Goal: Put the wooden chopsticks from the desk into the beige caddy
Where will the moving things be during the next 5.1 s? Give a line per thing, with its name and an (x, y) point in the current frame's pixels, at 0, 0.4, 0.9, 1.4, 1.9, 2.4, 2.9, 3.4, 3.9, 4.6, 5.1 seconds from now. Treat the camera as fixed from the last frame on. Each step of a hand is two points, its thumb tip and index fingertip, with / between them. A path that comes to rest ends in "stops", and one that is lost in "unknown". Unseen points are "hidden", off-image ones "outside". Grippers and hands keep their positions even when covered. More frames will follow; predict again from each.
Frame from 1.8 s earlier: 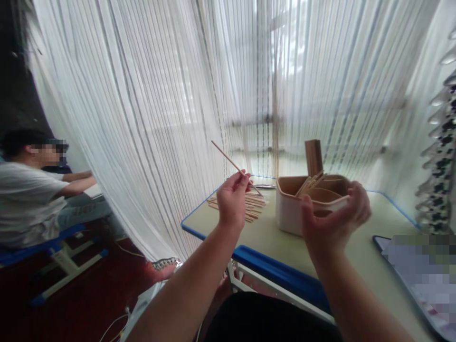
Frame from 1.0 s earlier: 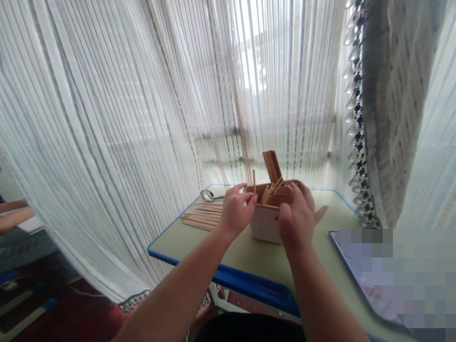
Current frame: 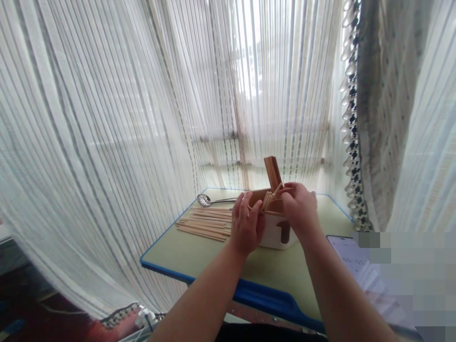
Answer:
bunch of light wooden chopsticks: (272, 197) (272, 197) (271, 196) (269, 196) (260, 198) (260, 198) (260, 197) (263, 199) stops
left hand: (261, 218)/(262, 202) (259, 223)/(264, 204) (257, 220)/(261, 201) (256, 219)/(261, 202) (256, 219)/(259, 201) (253, 211)/(251, 194) (253, 210)/(260, 199) (251, 215)/(260, 203) (254, 221)/(261, 203) (254, 219)/(257, 206) (269, 224)/(242, 195)
right hand: (288, 194)/(284, 187) (283, 191)/(282, 189) (282, 189)/(281, 190) (277, 183)/(276, 182) (265, 194)/(257, 192) (259, 200)/(258, 186) (257, 202)/(257, 198) (260, 200)/(262, 202) (261, 200)/(259, 195) (263, 191)/(260, 190) (277, 186)/(272, 186)

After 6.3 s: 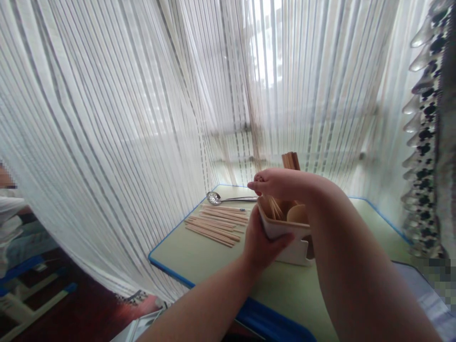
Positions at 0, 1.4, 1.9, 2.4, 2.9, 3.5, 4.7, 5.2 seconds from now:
bunch of light wooden chopsticks: (272, 206) (267, 210) (261, 201) stops
light wooden chopstick: hidden hidden hidden (206, 251) (206, 251) (188, 250) (301, 159) (280, 209)
left hand: (294, 237)/(266, 202) (294, 237)/(267, 202) (294, 238)/(267, 202) (196, 231)/(200, 229) (182, 231)/(186, 224) (183, 231)/(189, 224) (259, 203)/(254, 191) (260, 204)/(263, 198)
right hand: (248, 185)/(258, 195) (259, 195)/(257, 191) (254, 194)/(252, 185) (225, 229)/(224, 218) (223, 244)/(221, 245) (218, 249)/(216, 249) (334, 88)/(307, 89) (263, 187)/(260, 189)

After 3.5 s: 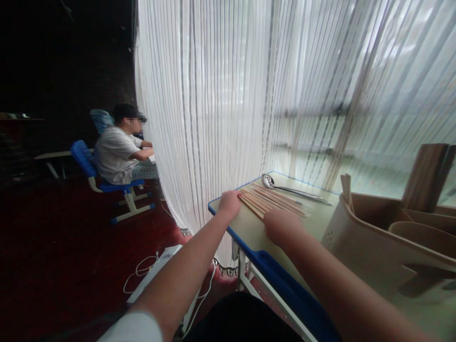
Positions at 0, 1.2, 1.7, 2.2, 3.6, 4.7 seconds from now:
light wooden chopstick: (254, 210) outside (443, 201) (408, 199) hidden hidden
light wooden chopstick: hidden (271, 212) (271, 212) (271, 212) (254, 213) (272, 195)
left hand: (237, 198)/(242, 194) (353, 196)/(348, 181) (349, 198)/(353, 194) (349, 203)/(357, 192) (239, 199)/(242, 195) (257, 202)/(261, 212)

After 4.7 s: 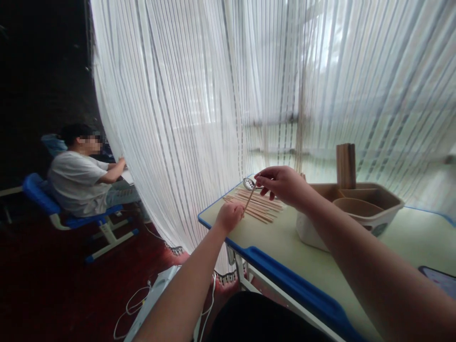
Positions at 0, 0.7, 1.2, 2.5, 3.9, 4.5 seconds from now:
light wooden chopstick: (250, 198) (256, 191) (290, 185) (309, 182) hidden hidden
left hand: (241, 205)/(246, 213) (249, 207)/(246, 214) (260, 190)/(262, 189) (297, 162)/(301, 158) (226, 200)/(228, 198) (226, 201)/(226, 196)
right hand: (256, 179)/(254, 183) (268, 168)/(268, 167) (330, 186)/(333, 191) (315, 194)/(314, 199) (261, 220)/(260, 221) (261, 233)/(261, 227)

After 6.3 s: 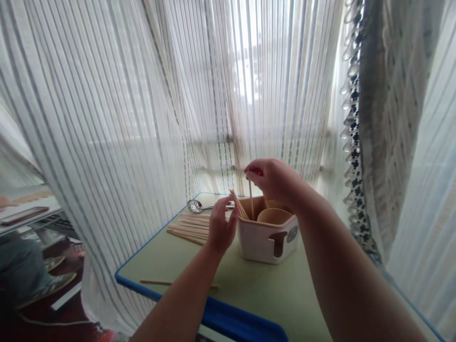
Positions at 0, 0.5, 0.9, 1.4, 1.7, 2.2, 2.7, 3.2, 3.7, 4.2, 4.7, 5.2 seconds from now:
light wooden chopstick: (252, 199) (244, 175) (238, 179) (233, 204) (228, 207) (239, 164) (238, 200) (248, 208) (260, 215) (246, 202) (235, 208) hidden
light wooden chopstick: (179, 284) (179, 284) (179, 284) (179, 284) (179, 284) (179, 284) (179, 284) (179, 284) (179, 284) (179, 284) (179, 284) (196, 259)
left hand: (235, 207)/(234, 199) (226, 207)/(224, 197) (216, 204)/(218, 202) (201, 207)/(200, 207) (201, 210)/(197, 210) (226, 206)/(216, 190) (230, 206)/(229, 195) (233, 208)/(236, 198) (233, 208)/(235, 199) (233, 207)/(238, 200) (215, 207)/(219, 197) (203, 253)/(210, 242)
right hand: (248, 172)/(245, 175) (276, 137)/(275, 132) (260, 157)/(262, 159) (269, 207)/(271, 209) (248, 207)/(245, 201) (242, 189)/(245, 196) (243, 203)/(246, 208) (244, 198)/(245, 199) (257, 210)/(263, 214) (243, 202)/(248, 198) (243, 213)/(243, 216) (229, 205)/(236, 196)

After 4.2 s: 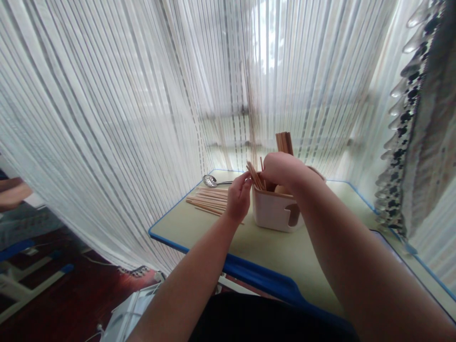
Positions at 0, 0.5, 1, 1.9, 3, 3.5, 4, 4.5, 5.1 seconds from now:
light wooden chopstick: (263, 174) (254, 178) hidden hidden hidden hidden hidden hidden hidden
light wooden chopstick: (219, 216) (219, 216) (219, 219) (204, 220) (204, 215) (193, 208) (187, 212) (208, 198) (278, 169)
left hand: (250, 178)/(254, 172) (232, 178)/(236, 168) (220, 219)/(227, 210) (222, 216)/(224, 214) (190, 202)/(193, 201) unknown
right hand: (260, 175)/(265, 172) (262, 183)/(261, 187) (248, 174)/(254, 167) (232, 227)/(228, 224) (229, 227)/(229, 221) (225, 202)/(228, 203) (196, 223)/(194, 230) (211, 171)/(203, 179) (259, 147)/(261, 158)

